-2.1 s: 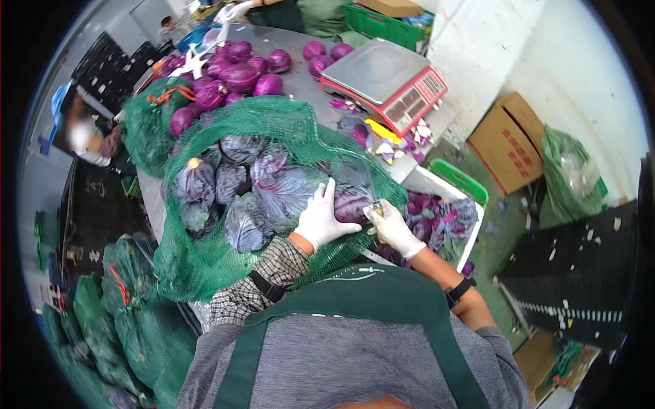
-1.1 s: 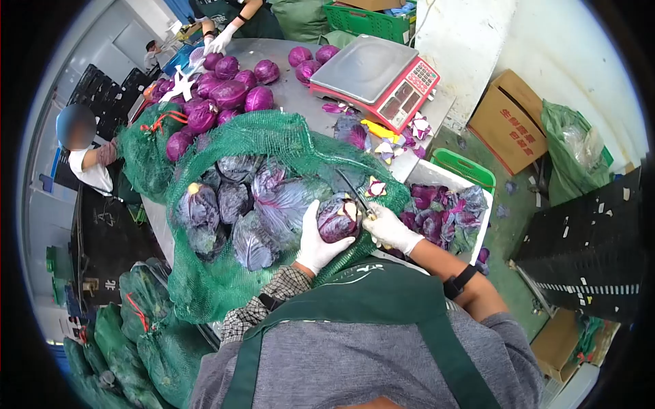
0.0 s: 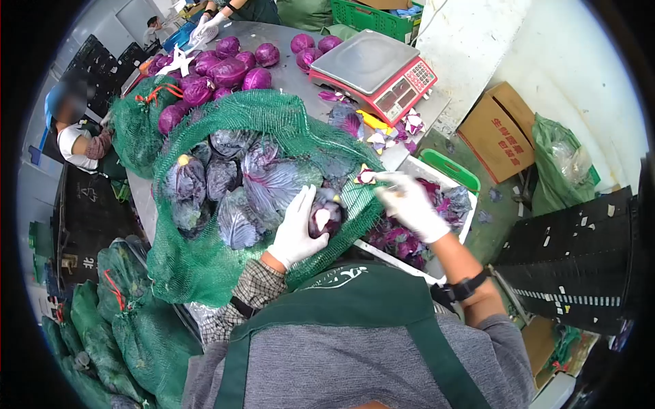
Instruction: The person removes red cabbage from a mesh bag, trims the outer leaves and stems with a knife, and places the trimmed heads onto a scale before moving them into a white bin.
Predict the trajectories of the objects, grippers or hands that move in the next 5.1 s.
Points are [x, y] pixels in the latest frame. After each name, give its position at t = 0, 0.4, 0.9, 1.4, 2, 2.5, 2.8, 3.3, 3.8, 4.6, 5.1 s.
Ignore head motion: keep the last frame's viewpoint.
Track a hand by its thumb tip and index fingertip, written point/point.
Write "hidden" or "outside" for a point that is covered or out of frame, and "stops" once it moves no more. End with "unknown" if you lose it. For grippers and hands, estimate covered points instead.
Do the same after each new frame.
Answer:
red cabbage head: [325, 216] [330, 210] [327, 209] [332, 204] [309, 218] [313, 215] [313, 214] [308, 219] [310, 214] [316, 208] [306, 214]
curved knife with wooden handle: [375, 181] [341, 186] [337, 197] [340, 184] [332, 189] [325, 194] [317, 195] [323, 203] [329, 212] [370, 197] [330, 207]
large purple cabbage leaf: hidden hidden hidden hidden hidden hidden [298, 202] [323, 195] [358, 182] stops
left hand: [324, 236]/[312, 188] [336, 230]/[316, 188] [338, 226]/[309, 192] [343, 222]/[312, 191] [321, 238]/[296, 197] [325, 237]/[299, 197] [324, 235]/[297, 194] [316, 242]/[292, 200] [318, 239]/[298, 192] [322, 229]/[298, 186] [303, 212]/[293, 192]
right hand: [378, 195]/[376, 179] [336, 194]/[337, 192] [342, 213]/[342, 192] [340, 182]/[341, 192] [361, 194]/[370, 165] [315, 213]/[327, 211] [318, 208]/[327, 212] [363, 205]/[363, 186] [340, 224]/[341, 219] [374, 199]/[376, 200] [336, 214]/[333, 210]

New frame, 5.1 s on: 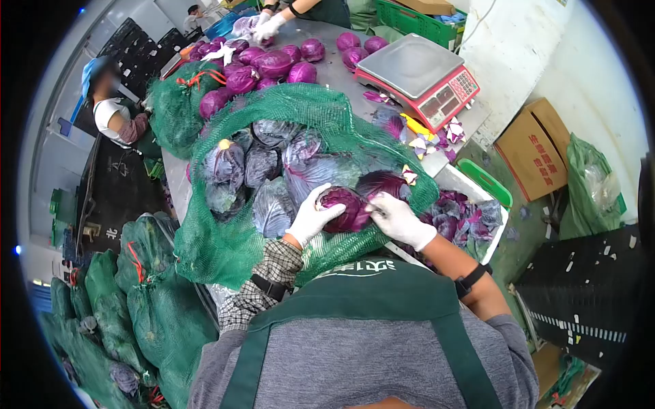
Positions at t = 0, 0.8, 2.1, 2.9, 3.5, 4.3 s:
red cabbage head: [343, 210] [345, 187] [360, 215] [376, 213] [365, 220] [367, 212]
curved knife with wooden handle: [367, 206] [389, 188] [384, 185] [382, 201] [388, 208] [381, 210]
left hand: [341, 207]/[333, 187] [319, 188]/[336, 166] [363, 243]/[340, 193] [385, 236]/[362, 188] [367, 248]/[353, 194] [376, 233]/[349, 188]
right hand: [373, 213]/[370, 209] [378, 208]/[380, 175] [385, 190]/[382, 201] [385, 218]/[383, 194] [381, 222]/[383, 199] [376, 227]/[381, 202]

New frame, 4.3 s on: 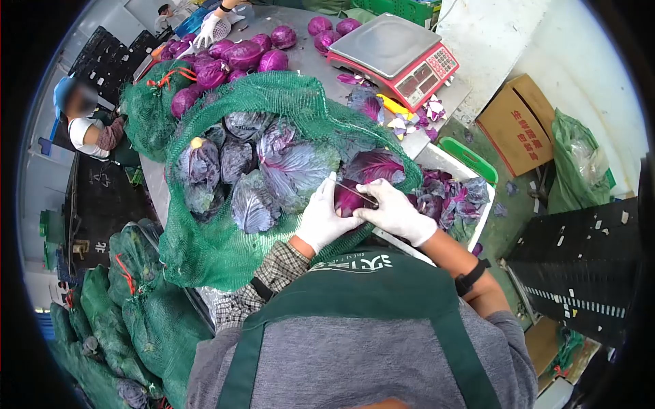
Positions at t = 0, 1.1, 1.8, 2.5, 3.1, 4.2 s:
red cabbage head: [348, 199] [363, 194] [355, 198] [363, 199] [354, 206] [348, 197]
curved knife with wooden handle: [362, 196] [361, 193] [366, 189] [372, 186] [407, 168] [357, 197]
large purple cabbage leaf: [375, 167] [375, 167] [375, 167] [375, 167] [390, 168] [399, 172]
left hand: [359, 220]/[327, 176] [374, 207]/[346, 172] [363, 222]/[337, 179] [371, 223]/[348, 177] [358, 234]/[336, 188] [357, 221]/[340, 174]
right hand: [359, 214]/[361, 188] [373, 206]/[376, 176] [418, 171]/[422, 160] [380, 195]/[376, 182] [407, 178]/[405, 174] [362, 209]/[353, 192]

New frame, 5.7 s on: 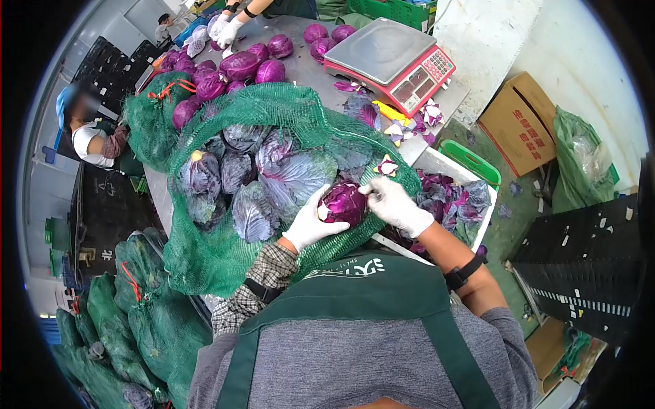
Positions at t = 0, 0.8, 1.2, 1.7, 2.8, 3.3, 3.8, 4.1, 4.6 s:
red cabbage head: [343, 204] [341, 206] [339, 201] [339, 203] [344, 204] [347, 204] [354, 202] [345, 214] [346, 191]
curved knife with wooden handle: [363, 188] [358, 191] [399, 192] [364, 194] [397, 188] [371, 188] [380, 188] [441, 174] [370, 189]
left hand: [345, 227]/[327, 186] [343, 227]/[336, 184] [338, 216]/[331, 184] [346, 212]/[325, 191] [355, 214]/[329, 190] [357, 220]/[327, 192] [365, 223]/[328, 187] [337, 218]/[337, 200] [358, 207]/[327, 172]
right hand: [373, 197]/[366, 188] [361, 212]/[355, 197] [397, 198]/[402, 198] [356, 208]/[362, 184] [396, 194]/[401, 183] [361, 207]/[368, 202] [384, 199]/[384, 196] [442, 187]/[443, 179] [370, 207]/[377, 189]

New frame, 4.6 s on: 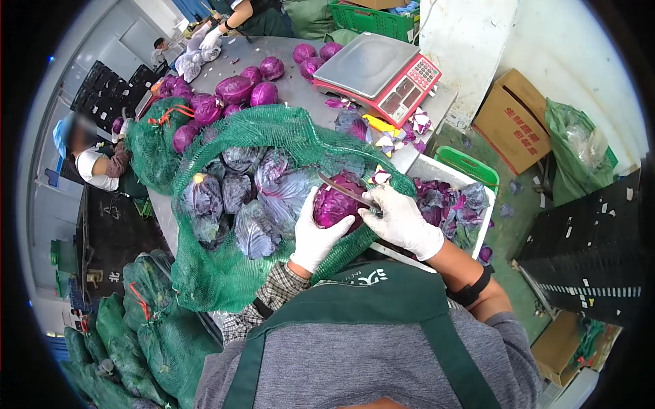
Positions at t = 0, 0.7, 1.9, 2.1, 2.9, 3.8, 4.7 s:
red cabbage head: [339, 203] [340, 200] [326, 194] [317, 191] [283, 181] [316, 200] [318, 184]
curved knife with wooden handle: [360, 199] [388, 174] [335, 206] [357, 210] [420, 170] [382, 169] [377, 170]
left hand: [351, 218]/[321, 187] [345, 218]/[316, 179] [308, 194]/[316, 186] [288, 185]/[321, 178] [246, 198]/[305, 170] [281, 211]/[315, 176] [287, 191]/[312, 166]
right hand: [362, 216]/[368, 199] [386, 183]/[391, 181] [349, 218]/[346, 208] [371, 226]/[373, 220] [414, 192]/[417, 175] [368, 202]/[352, 206] [351, 208]/[356, 173]

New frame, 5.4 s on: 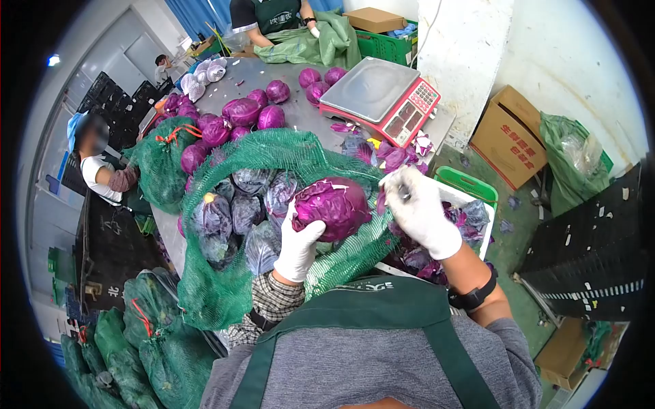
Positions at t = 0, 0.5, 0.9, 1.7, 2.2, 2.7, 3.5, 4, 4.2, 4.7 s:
red cabbage head: [331, 209] [332, 208] [335, 211] [338, 220] [334, 222] [331, 234] [312, 243] [315, 245] [320, 240] [333, 237]
curved knife with wooden handle: [400, 189] [376, 200] [381, 189] [367, 200] [378, 204] [399, 194] [363, 220] [361, 209] [364, 203] [371, 195]
left hand: [325, 225]/[312, 190] [317, 217]/[318, 192] [326, 224]/[314, 191] [354, 257]/[320, 188] [328, 242]/[319, 195] [296, 238]/[321, 212] [262, 248]/[326, 198] [309, 282]/[321, 194] [318, 278]/[328, 194] [325, 271]/[341, 212]
right hand: [384, 188]/[389, 183] [367, 227]/[378, 206] [387, 199]/[387, 190] [374, 213]/[369, 195] [369, 226]/[368, 202] [382, 219]/[398, 215] [355, 245]/[344, 219] [355, 234]/[351, 230] [357, 227]/[355, 226] [362, 216]/[352, 210]

